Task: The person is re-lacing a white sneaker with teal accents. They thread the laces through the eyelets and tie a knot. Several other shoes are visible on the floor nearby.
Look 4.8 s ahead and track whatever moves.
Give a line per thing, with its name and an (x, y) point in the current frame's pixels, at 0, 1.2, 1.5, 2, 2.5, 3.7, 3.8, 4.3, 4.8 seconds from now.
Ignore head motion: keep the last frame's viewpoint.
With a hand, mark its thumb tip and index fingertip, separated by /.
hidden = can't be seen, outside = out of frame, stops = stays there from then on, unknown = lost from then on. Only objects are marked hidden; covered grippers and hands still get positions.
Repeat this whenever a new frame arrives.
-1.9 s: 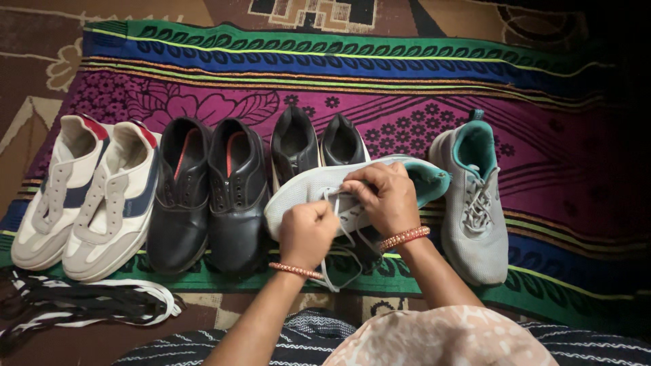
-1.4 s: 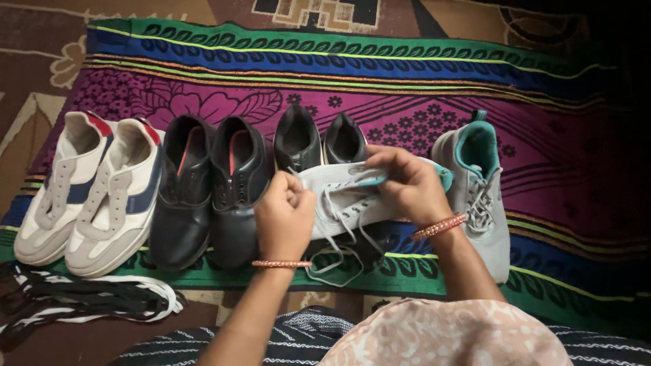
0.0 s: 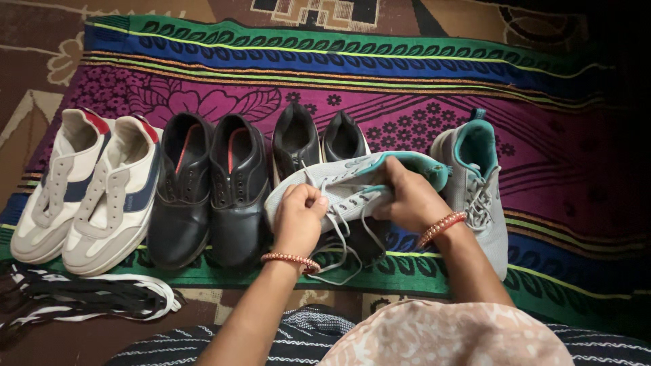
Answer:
light grey shoelace: (338, 226) (340, 229) (340, 229) (340, 230) (349, 234) (350, 235) (351, 235) (338, 220) (336, 226)
left hand: (326, 200)/(321, 203) (326, 203)/(315, 189) (326, 203)/(315, 189) (326, 203)/(315, 189) (343, 212)/(354, 188) (360, 207)/(354, 200) (356, 203)/(350, 201) (321, 186)/(325, 193) (321, 201)/(314, 199)
right hand: (377, 214)/(372, 178) (386, 207)/(366, 181) (383, 205)/(367, 181) (379, 204)/(364, 177) (372, 214)/(362, 183) (371, 216)/(355, 187) (372, 216)/(357, 189) (369, 185)/(358, 181) (358, 203)/(360, 198)

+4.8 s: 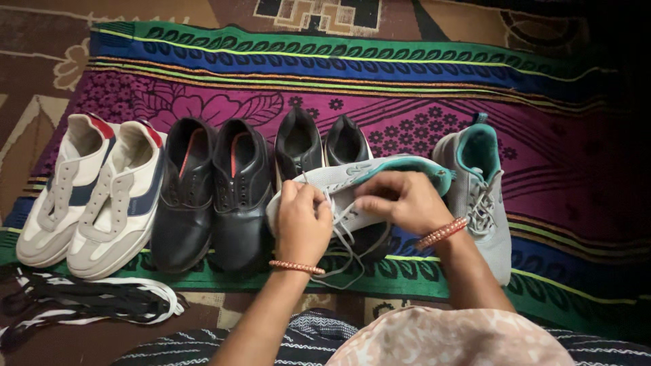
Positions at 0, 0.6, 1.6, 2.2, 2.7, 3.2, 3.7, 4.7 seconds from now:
light grey shoelace: (341, 228) (338, 224) (339, 222) (337, 236) (336, 229) (344, 223) (353, 215) (350, 207)
left hand: (325, 203)/(319, 201) (321, 201)/(322, 205) (315, 202)/(321, 187) (323, 215)/(326, 209) (315, 216)/(323, 207) (327, 219)/(335, 208) (348, 202)/(351, 204) (330, 192)/(319, 155)
right hand: (362, 205)/(364, 200) (356, 204)/(363, 203) (358, 189)/(351, 185) (337, 217)/(342, 205) (352, 222)/(340, 205) (364, 172)/(348, 201) (350, 210)/(343, 204) (348, 204)/(345, 199)

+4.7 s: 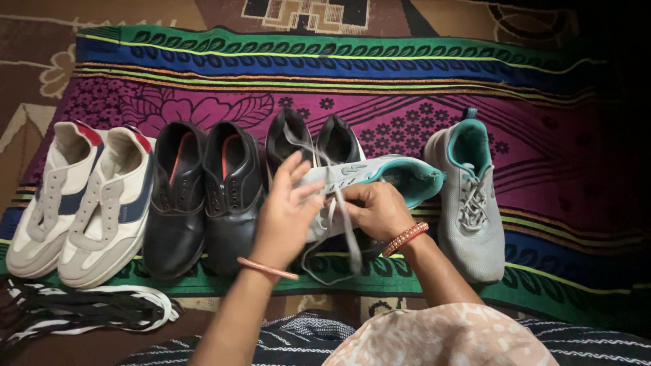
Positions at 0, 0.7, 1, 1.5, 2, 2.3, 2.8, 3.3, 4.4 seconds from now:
light grey shoelace: (337, 208) (331, 216) (318, 175) (318, 180) (319, 180) (319, 176) (323, 185) stops
left hand: (315, 195)/(304, 158) (342, 226)/(354, 233) (317, 195)/(311, 181) (318, 225)/(317, 218) (309, 230)/(309, 225) (327, 220)/(324, 212) (319, 256)/(321, 251) (329, 226)/(320, 223) (330, 230)/(321, 228)
right hand: (337, 206)/(334, 201) (334, 203)/(332, 198) (333, 204)/(336, 200) (336, 227)/(331, 201) (334, 230)/(331, 206) (337, 224)/(331, 205) stops

